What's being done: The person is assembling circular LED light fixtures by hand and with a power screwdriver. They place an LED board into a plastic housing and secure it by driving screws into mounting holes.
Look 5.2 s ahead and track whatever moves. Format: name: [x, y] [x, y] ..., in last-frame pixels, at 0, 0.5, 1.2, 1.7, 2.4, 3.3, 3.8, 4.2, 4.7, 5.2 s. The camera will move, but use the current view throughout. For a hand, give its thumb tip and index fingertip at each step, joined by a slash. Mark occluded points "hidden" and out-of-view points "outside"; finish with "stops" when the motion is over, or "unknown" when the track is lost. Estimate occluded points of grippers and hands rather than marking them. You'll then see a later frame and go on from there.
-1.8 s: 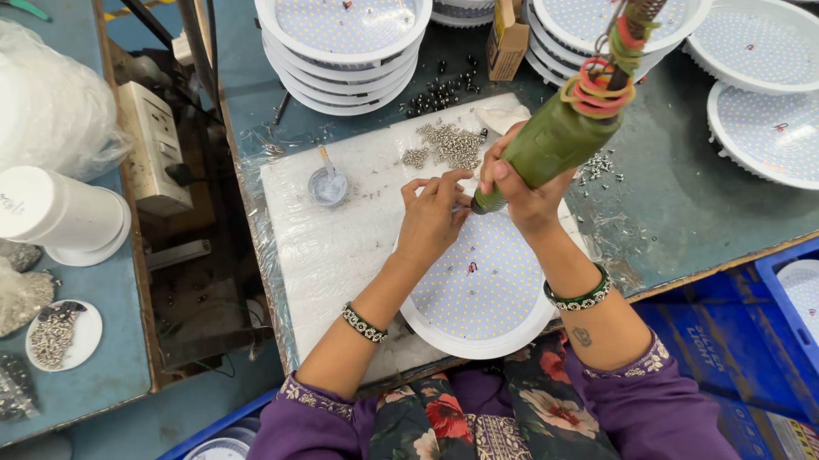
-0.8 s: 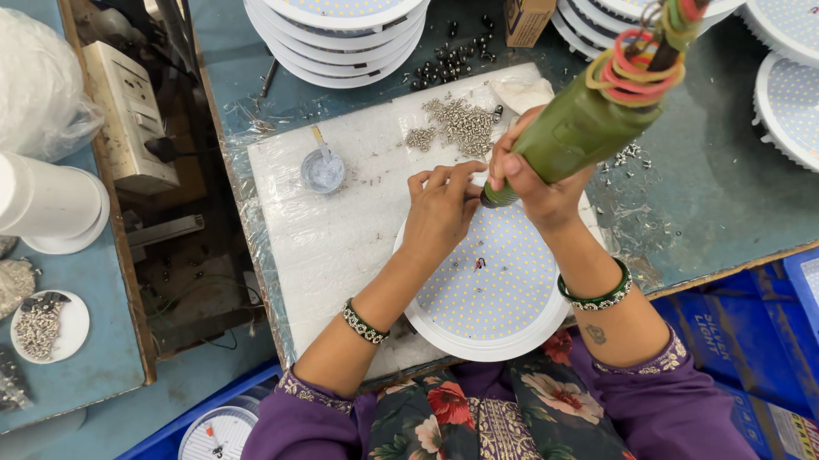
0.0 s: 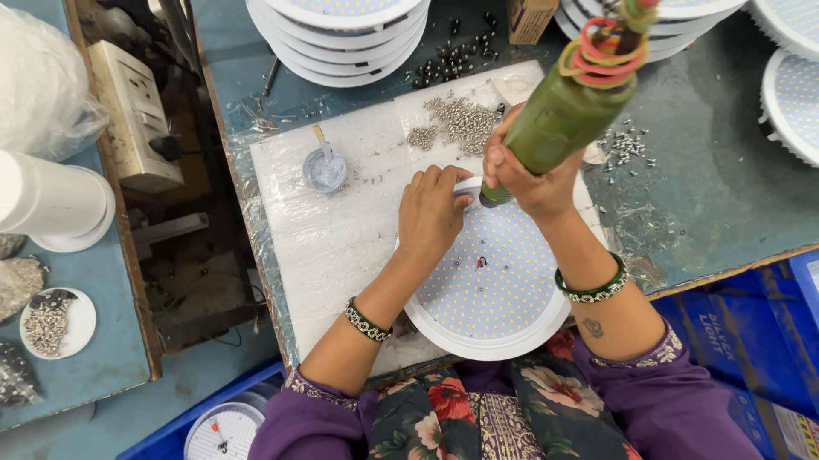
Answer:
green electric screwdriver: [558, 121] [710, 153] [771, 261] [789, 264] [692, 252] [675, 253] [788, 228] [779, 219] [732, 216] [720, 223]
round white LED light fixture: [485, 268] [485, 278] [485, 278] [485, 278] [485, 278] [485, 278] [485, 278] [507, 266] [515, 275] [515, 275]
left hand: [471, 199]/[466, 177] [456, 167]/[452, 164] [537, 269]/[545, 265] [542, 275]/[549, 271] [543, 273]/[559, 238] [541, 268]/[549, 235] [433, 215]/[415, 196] [466, 186]/[459, 174] [453, 146]/[451, 136] [421, 165]/[432, 154]
right hand: [493, 146]/[504, 134] [612, 182]/[620, 173] [647, 266]/[663, 240] [661, 275]/[672, 245] [612, 251]/[621, 235] [596, 247]/[603, 243] [669, 246]/[686, 225] [664, 244]/[677, 224] [635, 241]/[654, 212] [629, 241]/[648, 216]

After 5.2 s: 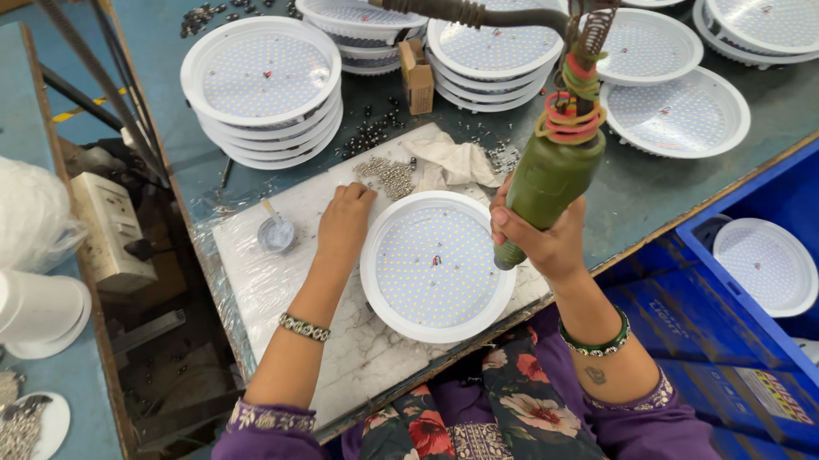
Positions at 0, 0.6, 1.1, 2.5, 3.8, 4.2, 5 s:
green electric screwdriver: [548, 181] [523, 177] [508, 178] [474, 170] [399, 157] [383, 158] [548, 179]
round white LED light fixture: [438, 266] [438, 266] [438, 266] [438, 266] [426, 252] [430, 253] [438, 268]
left hand: [365, 205]/[373, 195] [367, 210]/[363, 205] [414, 245]/[413, 240] [402, 257]/[401, 250] [378, 252]/[372, 232] [382, 252]/[369, 229] [408, 240]/[414, 239]
right hand: [496, 209]/[504, 189] [473, 208]/[480, 191] [461, 211]/[468, 193] [411, 210]/[419, 184] [358, 184]/[366, 177] [349, 189]/[356, 176] [485, 218]/[490, 197]

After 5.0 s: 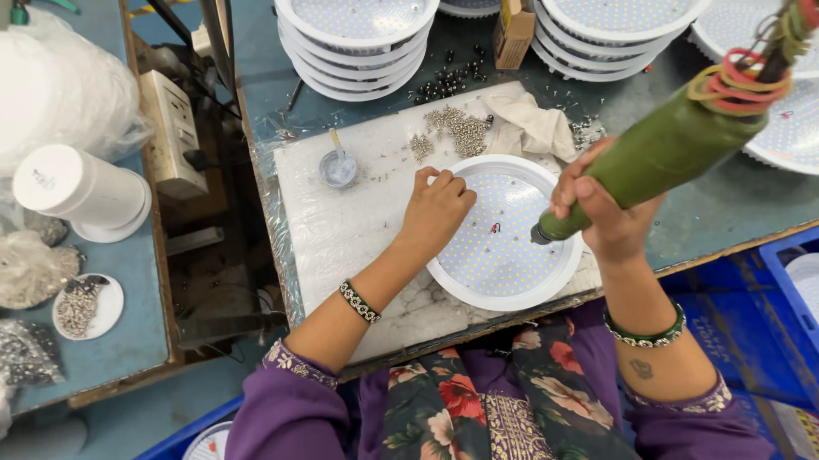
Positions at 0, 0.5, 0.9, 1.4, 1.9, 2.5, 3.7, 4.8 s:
green electric screwdriver: [655, 153] [623, 162] [646, 158] [632, 169] [625, 185] [568, 241] [524, 283] [504, 117]
left hand: [458, 201]/[464, 202] [473, 257]/[473, 253] [483, 260]/[477, 238] [481, 261]/[476, 236] [481, 265]/[476, 236] [467, 281]/[475, 255] [460, 303]/[458, 257] [433, 195]/[428, 190]
right hand: [571, 184]/[578, 164] [543, 207]/[545, 179] [557, 202]/[558, 176] [548, 207]/[551, 178] [536, 225]/[544, 198] [502, 259]/[512, 233] [475, 288]/[483, 261] [447, 148]/[458, 125]

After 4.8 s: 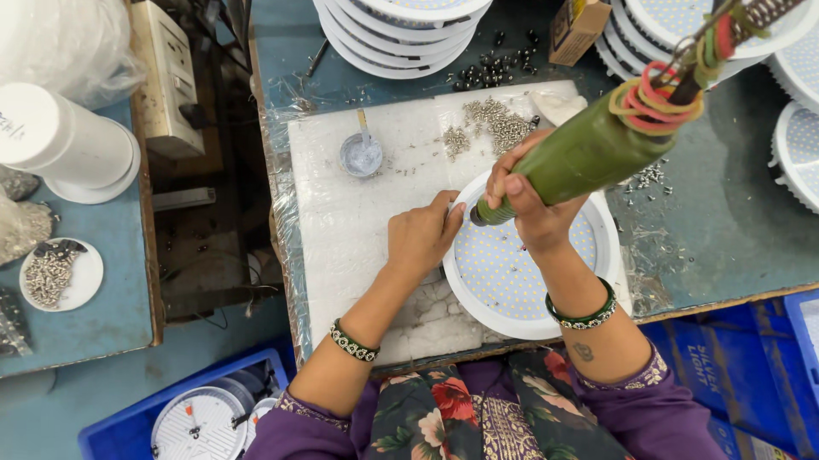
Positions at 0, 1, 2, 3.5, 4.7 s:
green electric screwdriver: [586, 153] [572, 148] [553, 147] [691, 169] [692, 198]
right hand: [509, 179]/[524, 150] [501, 190]/[507, 151] [475, 172]/[494, 148] [599, 186]/[616, 162] [594, 193]/[624, 172]

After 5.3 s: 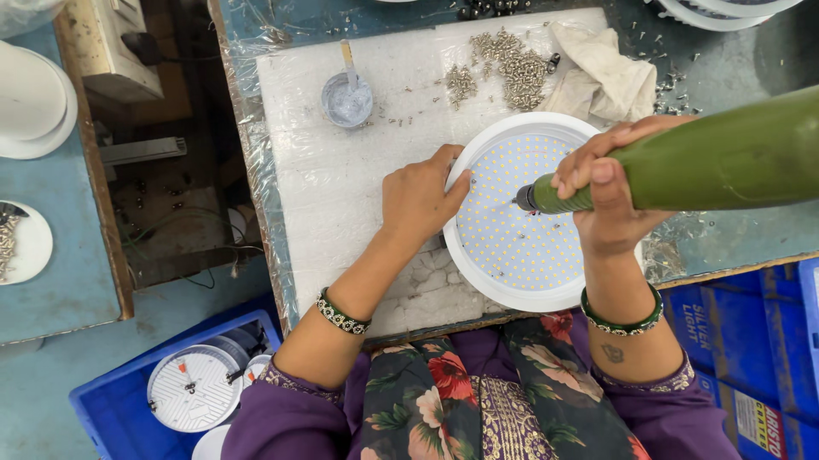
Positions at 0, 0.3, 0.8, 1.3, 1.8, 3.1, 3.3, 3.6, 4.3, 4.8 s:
green electric screwdriver: [704, 162] [692, 161] [715, 168] [782, 234] [764, 230] [707, 267] [715, 268] [752, 248] [716, 243] [688, 263]
right hand: [602, 161]/[625, 143] [571, 156]/[603, 142] [592, 165]/[629, 145] [682, 221]/[711, 201] [681, 202]/[712, 192] [647, 214]/[698, 214] [631, 210]/[689, 208] [646, 213]/[694, 202] [601, 215]/[647, 203] [578, 220]/[627, 215]

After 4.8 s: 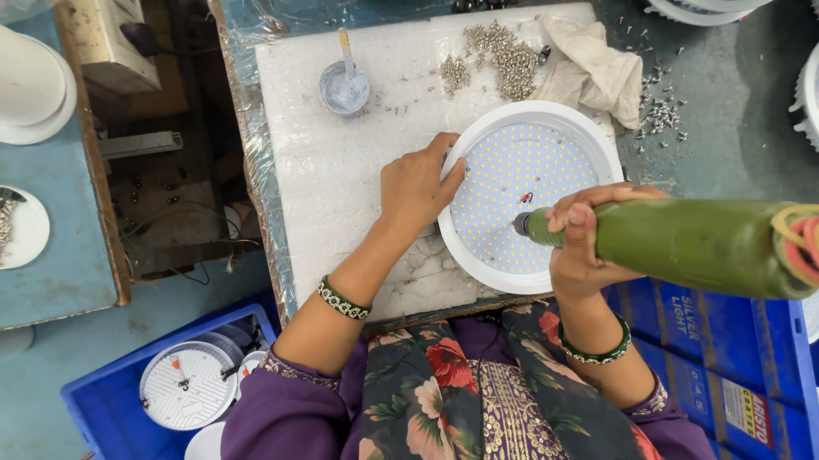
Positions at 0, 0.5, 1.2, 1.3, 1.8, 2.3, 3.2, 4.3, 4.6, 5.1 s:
green electric screwdriver: [678, 240] [778, 233] [797, 257] [799, 258] [801, 258] [793, 265] outside hidden hidden hidden
round white LED light fixture: [531, 198] [529, 200] [530, 199] [529, 198] [530, 199] [532, 197] [529, 202] [524, 201] [520, 200] [626, 236]
left hand: [463, 162]/[456, 143] [463, 163]/[455, 142] [463, 161]/[456, 143] [463, 161]/[455, 143] [463, 163]/[455, 145] [465, 161]/[457, 143] [462, 161]/[453, 143] [462, 156]/[449, 143] [456, 155]/[447, 143] [607, 199]/[631, 148]
right hand: [573, 203]/[620, 197] [646, 200]/[706, 186] [692, 218]/[734, 214] [697, 219]/[739, 214] [707, 221]/[746, 216] [705, 220]/[746, 221] [713, 138]/[761, 122] [626, 205]/[629, 186] [587, 226]/[613, 196] [637, 245]/[608, 220]

